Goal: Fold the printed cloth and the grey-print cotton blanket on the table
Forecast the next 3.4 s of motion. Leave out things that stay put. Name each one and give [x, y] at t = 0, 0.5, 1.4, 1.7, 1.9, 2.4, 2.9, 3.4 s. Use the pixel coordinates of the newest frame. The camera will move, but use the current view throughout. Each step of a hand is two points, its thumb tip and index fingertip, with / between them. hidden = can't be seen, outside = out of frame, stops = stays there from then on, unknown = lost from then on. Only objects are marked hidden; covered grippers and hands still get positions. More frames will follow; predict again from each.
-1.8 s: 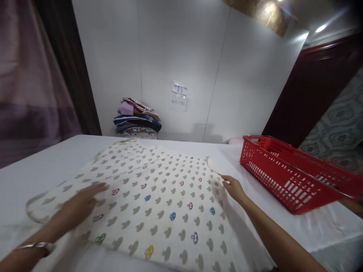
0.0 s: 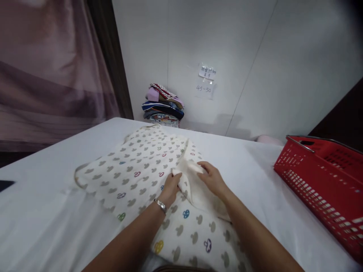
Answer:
white mushroom-print cotton blanket: [162, 181] [162, 181] [167, 195] [167, 194] [166, 192] [165, 190] [173, 193] [184, 198]
left hand: [183, 174]/[181, 169] [179, 185]/[184, 178] [191, 171]/[194, 163] [191, 175]/[197, 169] [190, 173]/[195, 172] [189, 159]/[191, 159] [205, 151]/[208, 150] [232, 149]/[232, 150]
right hand: [201, 173]/[199, 165] [195, 178]/[194, 179] [194, 179]/[189, 175] [194, 181]/[189, 179] [194, 180]/[189, 179] [207, 180]/[202, 171] [236, 204]/[230, 194] [243, 191]/[240, 181]

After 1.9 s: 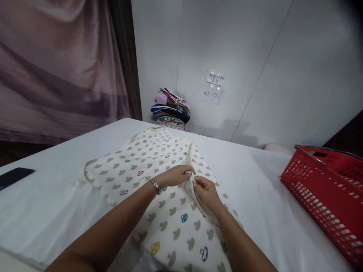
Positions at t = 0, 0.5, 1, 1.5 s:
white mushroom-print cotton blanket: [166, 193] [165, 190] [172, 194] [183, 200]
left hand: [191, 175]/[196, 175] [191, 161]/[193, 162] [207, 155]/[210, 154] [234, 154]/[234, 156]
right hand: [194, 183]/[189, 181] [207, 184]/[202, 175] [236, 213]/[230, 202] [244, 199]/[241, 188]

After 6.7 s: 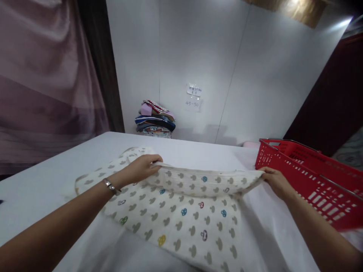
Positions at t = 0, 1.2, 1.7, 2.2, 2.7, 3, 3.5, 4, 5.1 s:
white mushroom-print cotton blanket: [170, 200] [162, 198] [163, 197] [162, 197] [158, 194] [160, 195] stops
left hand: [157, 167]/[160, 167] [174, 236]/[177, 231] [182, 232]/[180, 235] [181, 242]/[185, 236] [173, 234]/[183, 236] [170, 236]/[184, 233] [184, 239]/[188, 232] [191, 238]/[194, 234] [194, 242]/[195, 247]
right hand: [260, 175]/[257, 175] [232, 241]/[225, 233] [228, 234]/[224, 234] [228, 247]/[224, 248] [236, 251]/[224, 242] [251, 249]/[240, 239] [257, 222]/[258, 228] [257, 227]/[254, 223] [257, 241]/[255, 245]

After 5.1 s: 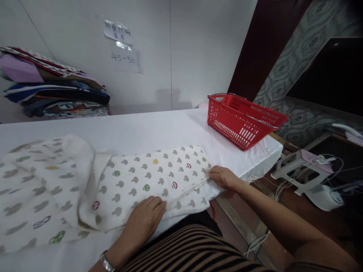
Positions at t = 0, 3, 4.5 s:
white mushroom-print cotton blanket: [108, 189] [174, 171] [145, 191]
left hand: [162, 208]/[164, 210] [68, 155]/[78, 135] [106, 161]/[98, 172]
right hand: [211, 178]/[210, 181] [241, 98]/[238, 98] [228, 125]/[224, 125]

